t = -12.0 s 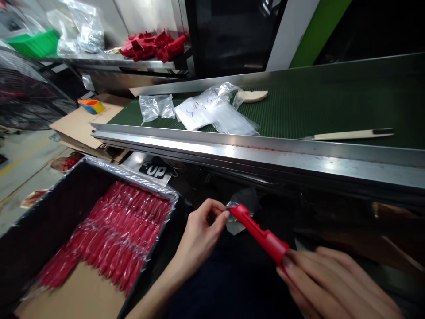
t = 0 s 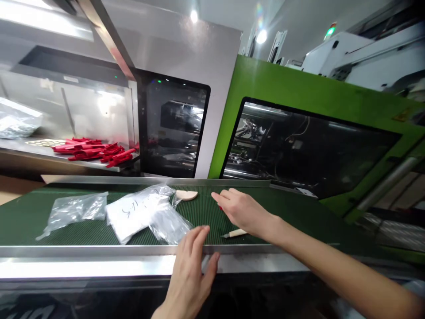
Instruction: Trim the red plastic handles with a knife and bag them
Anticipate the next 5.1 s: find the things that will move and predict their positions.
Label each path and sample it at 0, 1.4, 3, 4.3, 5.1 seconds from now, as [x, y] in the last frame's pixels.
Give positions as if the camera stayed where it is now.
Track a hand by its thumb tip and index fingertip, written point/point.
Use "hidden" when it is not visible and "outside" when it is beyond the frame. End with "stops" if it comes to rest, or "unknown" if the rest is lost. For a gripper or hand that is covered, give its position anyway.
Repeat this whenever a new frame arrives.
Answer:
craft knife with cream handle: [236, 233] outside outside outside outside
red plastic handle: [220, 206] outside outside outside outside
left hand: [211, 250]/[211, 227] outside outside outside outside
right hand: [219, 208]/[211, 202] outside outside outside outside

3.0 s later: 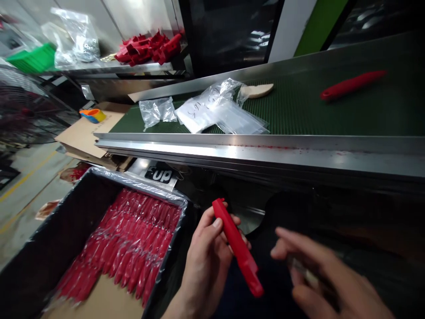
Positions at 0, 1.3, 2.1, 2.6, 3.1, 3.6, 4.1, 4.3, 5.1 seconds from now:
craft knife with cream handle: [307, 275] [287, 224] [280, 262] [283, 293] [285, 293] [296, 230] [292, 231] [291, 230] [290, 225]
red plastic handle: [237, 245] [240, 278] [230, 273] [226, 258] [223, 254] [236, 287] [240, 286] [239, 285] [241, 292]
left hand: [221, 219]/[225, 209] [233, 241]/[249, 232] [226, 231]/[240, 225] [221, 219]/[232, 210] [218, 216]/[227, 207] [263, 271]/[246, 237] [266, 269]/[253, 247] [263, 269]/[253, 248] [248, 279]/[262, 255]
right hand: [292, 266]/[280, 231] [295, 243]/[257, 227] [281, 275]/[246, 263] [282, 308]/[251, 296] [288, 306]/[254, 295] [300, 246]/[265, 228] [301, 248]/[263, 230] [298, 248]/[264, 231] [295, 244]/[267, 227]

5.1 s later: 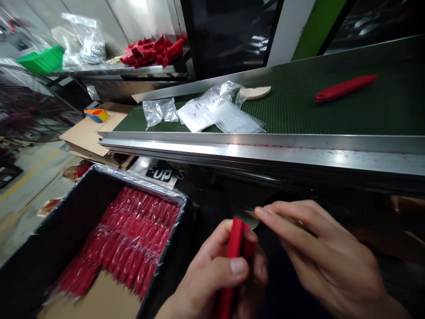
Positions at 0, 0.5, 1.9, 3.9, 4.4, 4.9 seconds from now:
craft knife with cream handle: [282, 217] [284, 226] [309, 225] hidden hidden hidden
red plastic handle: [232, 268] [233, 268] [283, 101] [364, 104] stops
red plastic handle: [345, 88] [345, 88] [345, 88] hidden hidden [307, 228]
left hand: [240, 260]/[253, 240] [240, 248]/[253, 244] [293, 118]/[297, 101] unknown
right hand: [285, 233]/[259, 216] [291, 243]/[260, 230] [304, 233]/[283, 216] unknown

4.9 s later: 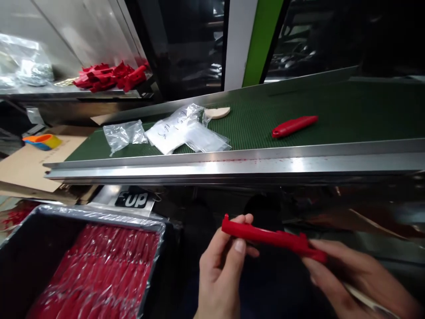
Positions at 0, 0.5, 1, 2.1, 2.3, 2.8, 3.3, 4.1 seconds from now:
craft knife with cream handle: outside [337, 279] [331, 263] [317, 246] [317, 246] [316, 282] [282, 231] [280, 232]
red plastic handle: [273, 239] [255, 228] [253, 221] [248, 232] [249, 233] [245, 232] [244, 286] [244, 291]
left hand: [244, 237]/[241, 218] [228, 231]/[227, 216] [225, 228]/[228, 227] [216, 234]/[230, 231] [215, 232]/[230, 234] [219, 222]/[225, 215] [247, 253]/[245, 230] [242, 253]/[245, 232]

